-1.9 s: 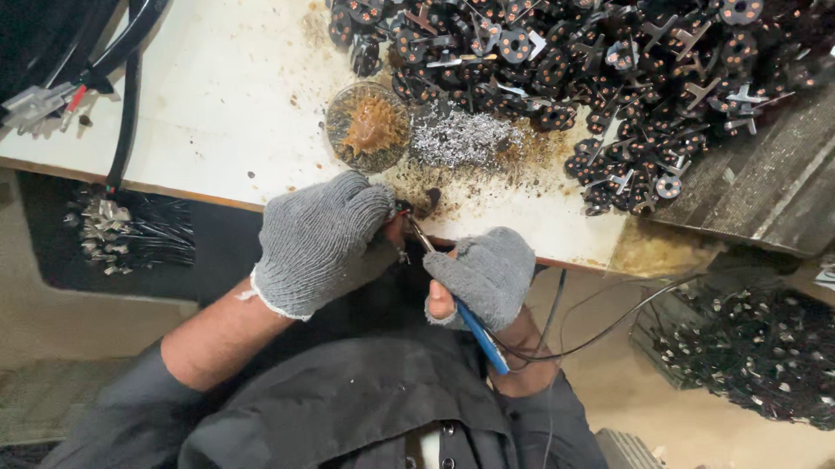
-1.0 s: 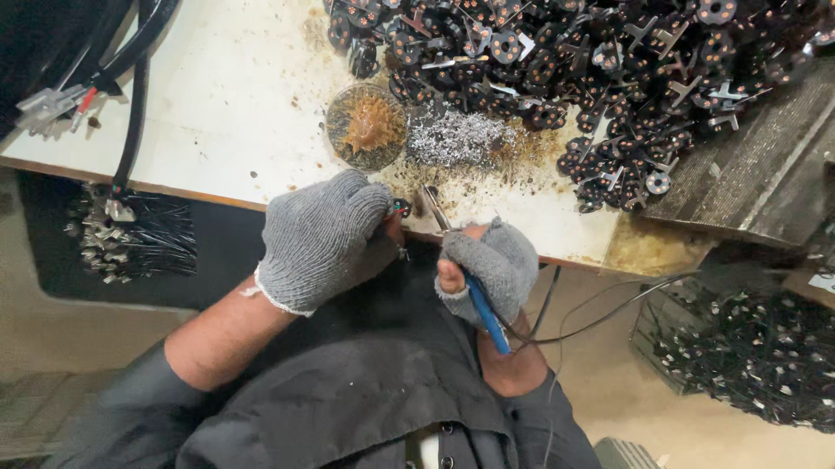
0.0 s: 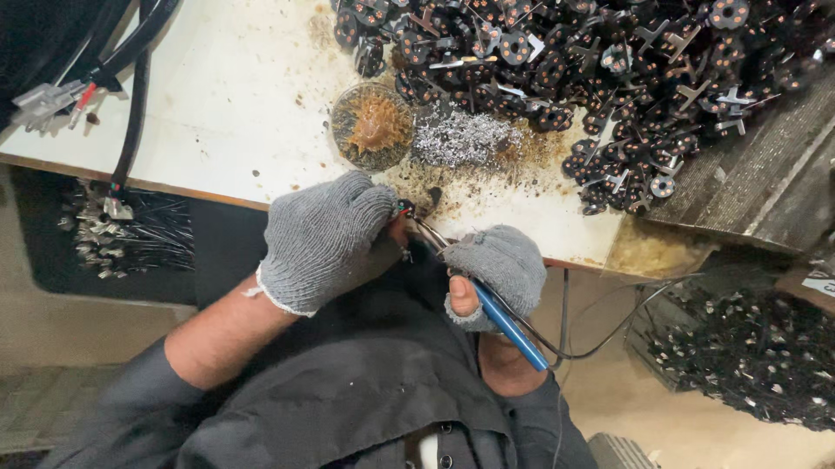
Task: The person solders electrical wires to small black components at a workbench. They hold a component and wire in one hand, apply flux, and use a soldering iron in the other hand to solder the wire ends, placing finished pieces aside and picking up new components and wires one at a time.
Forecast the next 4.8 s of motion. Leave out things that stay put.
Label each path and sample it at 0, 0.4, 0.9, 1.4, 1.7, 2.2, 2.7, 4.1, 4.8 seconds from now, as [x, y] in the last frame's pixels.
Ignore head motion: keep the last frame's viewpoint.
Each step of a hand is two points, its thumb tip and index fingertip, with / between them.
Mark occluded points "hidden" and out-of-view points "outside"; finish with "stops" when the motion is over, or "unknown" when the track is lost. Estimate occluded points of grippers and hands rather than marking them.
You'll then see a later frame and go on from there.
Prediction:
blue-handled soldering iron: [478, 289] [499, 254] [474, 229] [478, 240] [476, 234] [476, 234] [517, 237] [481, 255] [613, 186]
black cable with round component attached: [402, 210] [403, 209] [404, 215] [407, 215] [407, 215] [364, 228] hidden hidden hidden
left hand: [401, 226]/[380, 220] [400, 222]/[377, 222] [399, 230]/[382, 218] [400, 216]/[376, 222] [405, 221]/[381, 222] [331, 275]/[322, 251] [490, 66]/[577, 15] [369, 284]/[361, 268] [406, 257]/[390, 246]
right hand: [446, 273]/[451, 253] [469, 263]/[483, 212] [423, 218]/[441, 202] [422, 226]/[454, 216] [419, 217]/[436, 208] [421, 224]/[446, 212] [457, 215]/[518, 202] [429, 245]/[427, 227] [560, 155]/[618, 142]

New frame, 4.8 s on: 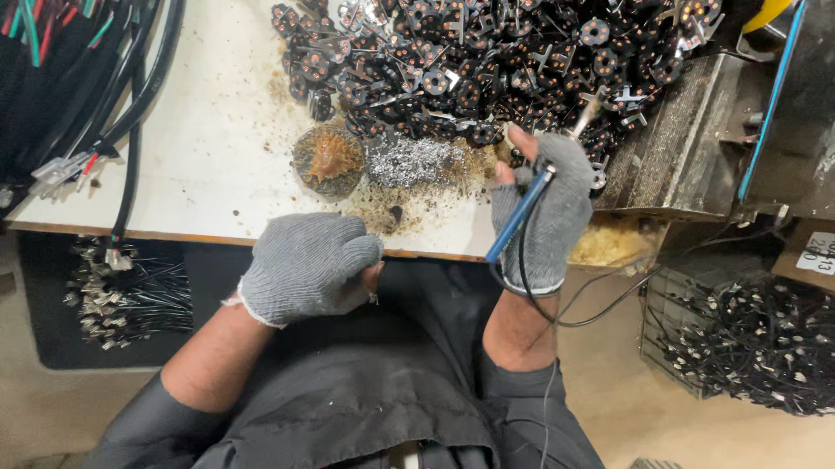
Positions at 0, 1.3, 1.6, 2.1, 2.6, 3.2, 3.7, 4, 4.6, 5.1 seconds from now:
blue-handled soldering iron: [541, 181] [460, 262] [456, 272] [457, 258] [462, 254] [451, 260] [476, 255] [459, 265] [432, 289] [438, 292]
round black component with metal tab: [518, 156] [390, 258] [386, 255] [392, 257] [391, 256] [390, 253] [390, 249] [386, 248] [381, 229] [381, 224]
left hand: [377, 270]/[361, 262] [375, 269]/[380, 248] [372, 263]/[369, 247] [375, 274]/[370, 260] [376, 277]/[375, 253] [373, 286]/[360, 261] [379, 266]/[361, 255] [373, 259]/[362, 249] [362, 246]/[364, 230] [366, 233]/[365, 219]
right hand: [495, 163]/[534, 143] [406, 270]/[456, 243] [406, 278]/[449, 256] [394, 286]/[446, 241] [403, 260]/[452, 233] [399, 261]/[444, 242] [406, 256]/[454, 240] [407, 285]/[426, 248] [403, 290]/[409, 291] [410, 290]/[411, 283]

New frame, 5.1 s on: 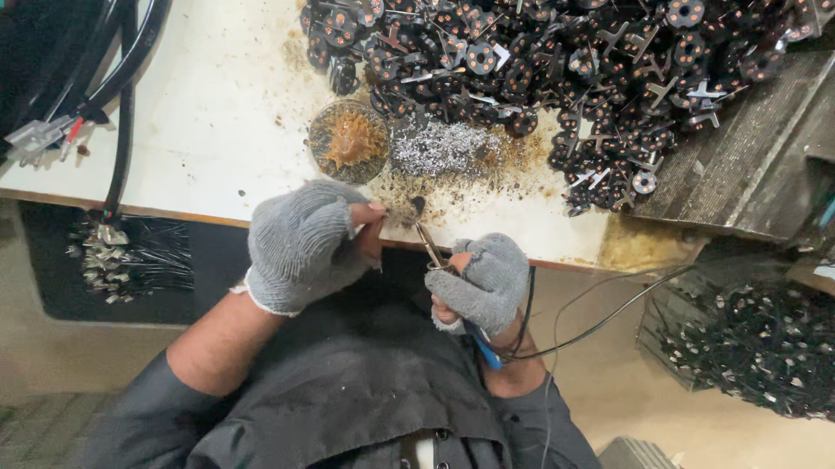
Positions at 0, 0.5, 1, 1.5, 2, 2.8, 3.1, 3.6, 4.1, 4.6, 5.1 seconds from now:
blue-handled soldering iron: [457, 294] [465, 293] [477, 246] [479, 240] [463, 240] [536, 286] [490, 290] [499, 307] [504, 282] [494, 254] [489, 257]
round black component with metal tab: [402, 218] [405, 216] [381, 241] [410, 219] [409, 215] [404, 223] stops
black cable with red and green wires: [129, 65] [129, 65] [129, 65] [129, 65] [124, 66] [380, 294] [389, 286] [375, 273] [374, 282] [383, 255] [375, 256]
left hand: [383, 226]/[385, 213] [385, 227]/[394, 207] [396, 266]/[370, 233] [268, 187]/[252, 180] [147, 131]/[97, 92] [322, 328]/[319, 309] [398, 293]/[385, 266] [368, 276]/[376, 254] [396, 289]/[395, 285] [397, 265]/[394, 249] [385, 267]/[379, 258]
right hand: [426, 287]/[428, 283] [431, 280]/[442, 265] [431, 224]/[441, 218] [418, 229]/[455, 222] [408, 230]/[427, 222] [460, 272]/[476, 259] [419, 280]/[424, 265] [425, 278]/[451, 277] [430, 276]/[441, 272] [420, 259]/[459, 231] [422, 262]/[483, 233]

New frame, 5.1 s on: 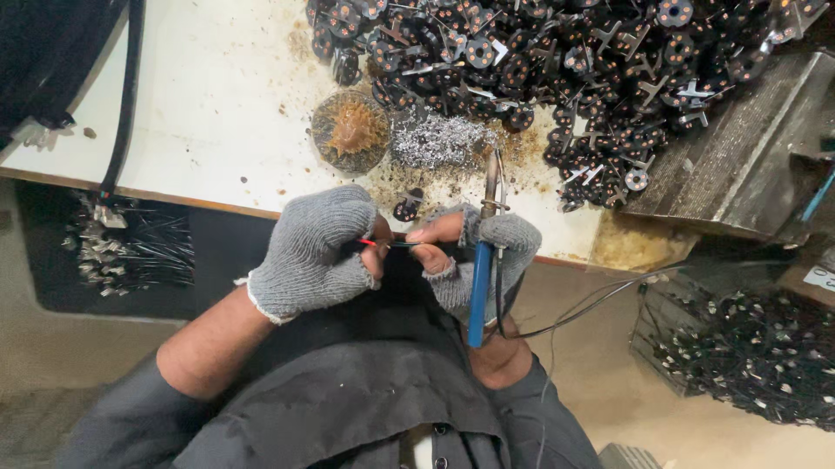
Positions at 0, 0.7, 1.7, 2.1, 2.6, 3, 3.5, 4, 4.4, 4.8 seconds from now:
blue-handled soldering iron: [484, 248] [501, 248] [455, 242] [465, 269] [466, 289] [459, 287] [457, 289] [451, 287] [464, 291] [451, 290]
black cable with red and green wires: [373, 242] [294, 234] [316, 245] [364, 240] [372, 241] stops
left hand: [382, 255]/[377, 246] [343, 210]/[325, 216] [351, 246]/[343, 237] [369, 251]/[374, 232] [377, 253]/[372, 228] stops
right hand: [419, 251]/[479, 223] [432, 227]/[497, 218] [391, 251]/[416, 212] [430, 287]/[450, 230] [433, 282]/[441, 259] [431, 276]/[434, 256] [430, 273]/[432, 255] [429, 277]/[433, 258] [433, 281]/[436, 259] [421, 283]/[423, 268]

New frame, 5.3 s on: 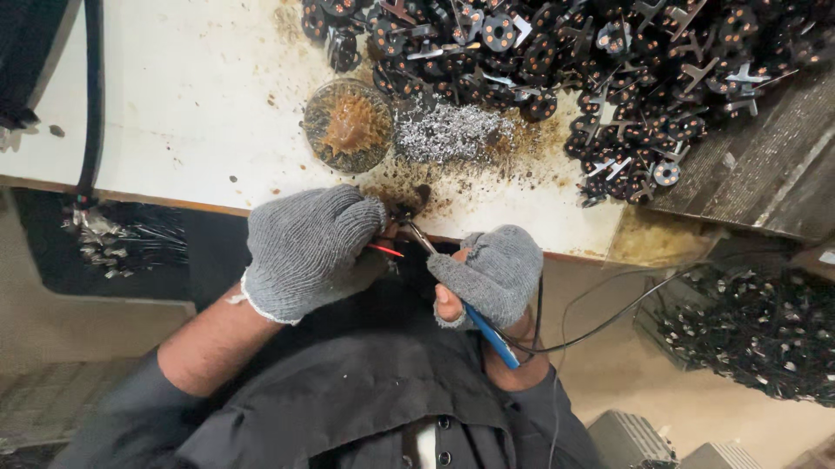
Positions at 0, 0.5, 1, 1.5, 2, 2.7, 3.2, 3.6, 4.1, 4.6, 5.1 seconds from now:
blue-handled soldering iron: [463, 297] [495, 264] [481, 243] [485, 251] [488, 259] [487, 262] [521, 236] [511, 232] [506, 234] [511, 232] [498, 244]
round black component with metal tab: [402, 212] [402, 212] [404, 216] [402, 224] [416, 223] [395, 192] [241, 48] [282, 50] [274, 43] stops
black cable with red and green wires: [374, 245] [375, 243] [377, 244] [379, 245] [391, 243] [376, 255] [233, 145] [253, 129] [257, 129] [250, 125] [248, 131]
left hand: [387, 257]/[375, 230] [384, 249]/[371, 229] [384, 247]/[376, 230] [385, 255]/[375, 230] [383, 260]/[381, 244] [390, 268]/[390, 252] [286, 153]/[263, 170] [307, 136]/[281, 141] [306, 130]/[284, 139] [300, 131]/[280, 139] [305, 120]/[280, 129]
right hand: [431, 281]/[439, 260] [454, 268]/[464, 236] [429, 225]/[481, 216] [416, 253]/[472, 228] [412, 253]/[455, 241] [419, 263]/[437, 256] [448, 218]/[513, 216] [445, 216]/[505, 211] [442, 216]/[498, 210] [442, 216]/[506, 211] [431, 237]/[473, 217]

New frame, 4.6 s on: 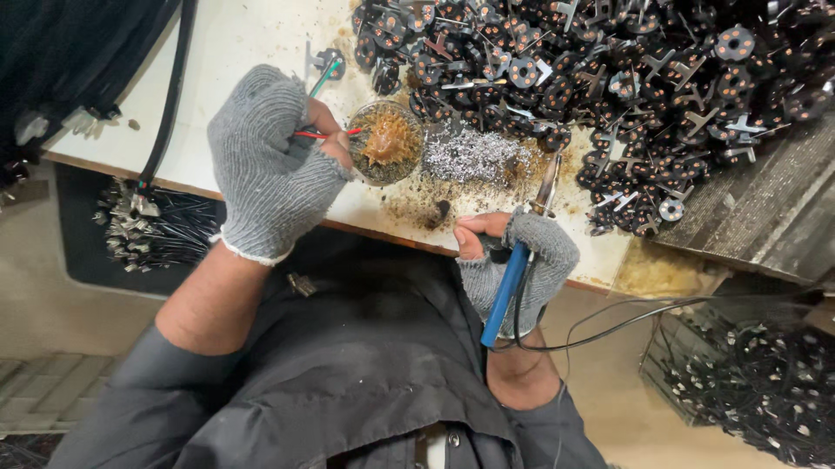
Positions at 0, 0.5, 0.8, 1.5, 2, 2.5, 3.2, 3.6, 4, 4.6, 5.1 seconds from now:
blue-handled soldering iron: [522, 250] [509, 260] [511, 257] [522, 254] [509, 269] [504, 277] [476, 252] [478, 250] [477, 247] [476, 248] [482, 256]
round black component with metal tab: [330, 64] [328, 63] [328, 63] [337, 62] [360, 219] [434, 258] [425, 224] stops
black cable with red and green wires: [299, 133] [297, 138] [292, 139] [295, 123] [309, 265] [391, 291] [403, 235] [405, 237] [406, 233] stops
left hand: [340, 142]/[323, 147] [347, 133]/[325, 138] [345, 132]/[322, 140] [347, 130]/[324, 128] [338, 275]/[319, 264] [404, 322]/[393, 298] [403, 252]/[395, 237] [404, 247]/[396, 236] stops
right hand: [459, 231]/[519, 229] [447, 249]/[488, 232] [450, 245]/[497, 225] [458, 235]/[519, 230] [439, 258]/[498, 252] [433, 259]/[455, 251] [421, 246]/[442, 222] [424, 248]/[441, 221] [421, 249]/[442, 221] [421, 248]/[441, 222] [428, 262]/[453, 234]

